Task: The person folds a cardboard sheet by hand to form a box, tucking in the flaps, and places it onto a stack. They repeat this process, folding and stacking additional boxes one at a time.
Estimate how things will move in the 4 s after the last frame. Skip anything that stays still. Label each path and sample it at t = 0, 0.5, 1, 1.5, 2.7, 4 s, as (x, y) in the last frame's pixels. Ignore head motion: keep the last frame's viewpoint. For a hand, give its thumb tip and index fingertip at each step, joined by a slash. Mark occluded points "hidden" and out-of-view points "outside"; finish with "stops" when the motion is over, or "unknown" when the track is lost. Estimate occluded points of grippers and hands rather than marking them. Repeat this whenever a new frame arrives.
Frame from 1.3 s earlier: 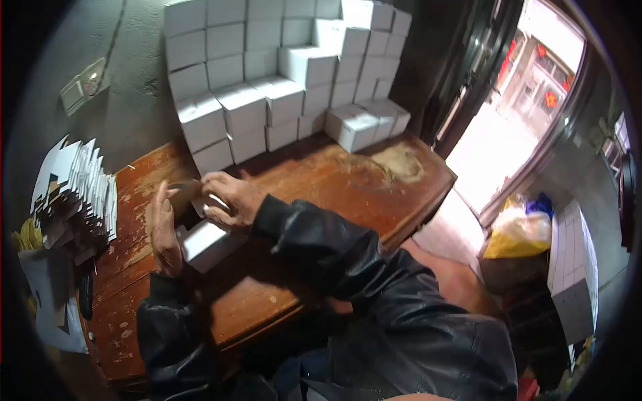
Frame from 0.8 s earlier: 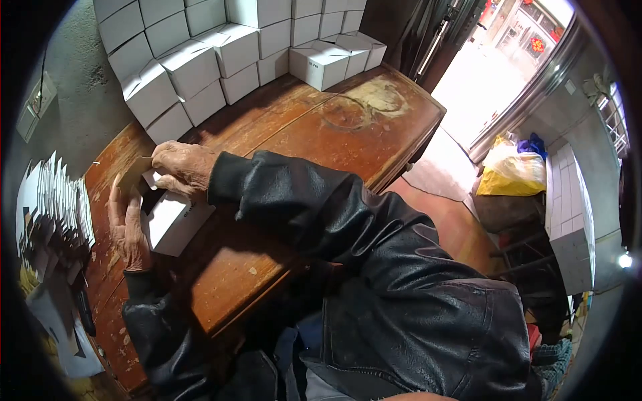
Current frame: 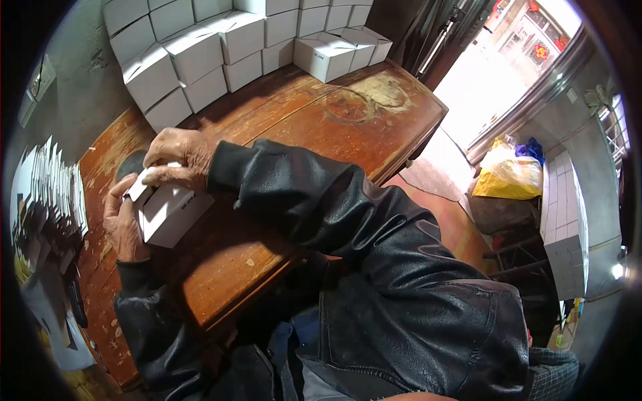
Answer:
white cardboard box: (171, 206) (164, 207) (160, 212) (161, 214) (163, 209) (167, 196)
left hand: (130, 192)/(131, 175) (137, 199)/(136, 178) (145, 203)/(137, 191) (146, 207)/(137, 199) (143, 198)/(136, 192) (131, 190)/(127, 172)
right hand: (152, 186)/(145, 164) (157, 184)/(149, 176) (159, 188)/(150, 178) (161, 188)/(152, 180) (161, 189)/(147, 168) (159, 152)/(154, 146)

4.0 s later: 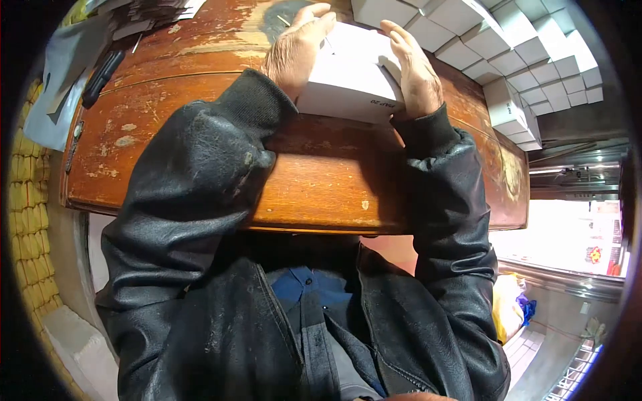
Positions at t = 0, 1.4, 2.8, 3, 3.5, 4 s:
white cardboard box: (351, 72) (538, 118) (547, 127) stops
left hand: (330, 27)/(331, 9) (317, 5)/(330, 13) (360, 37)/(350, 34) (374, 48)/(362, 37) (420, 86)/(401, 54) (386, 71)/(369, 48)
right hand: (400, 38)/(383, 25) (547, 146)/(567, 135) (548, 132)/(563, 149) (541, 133)/(559, 149) stops

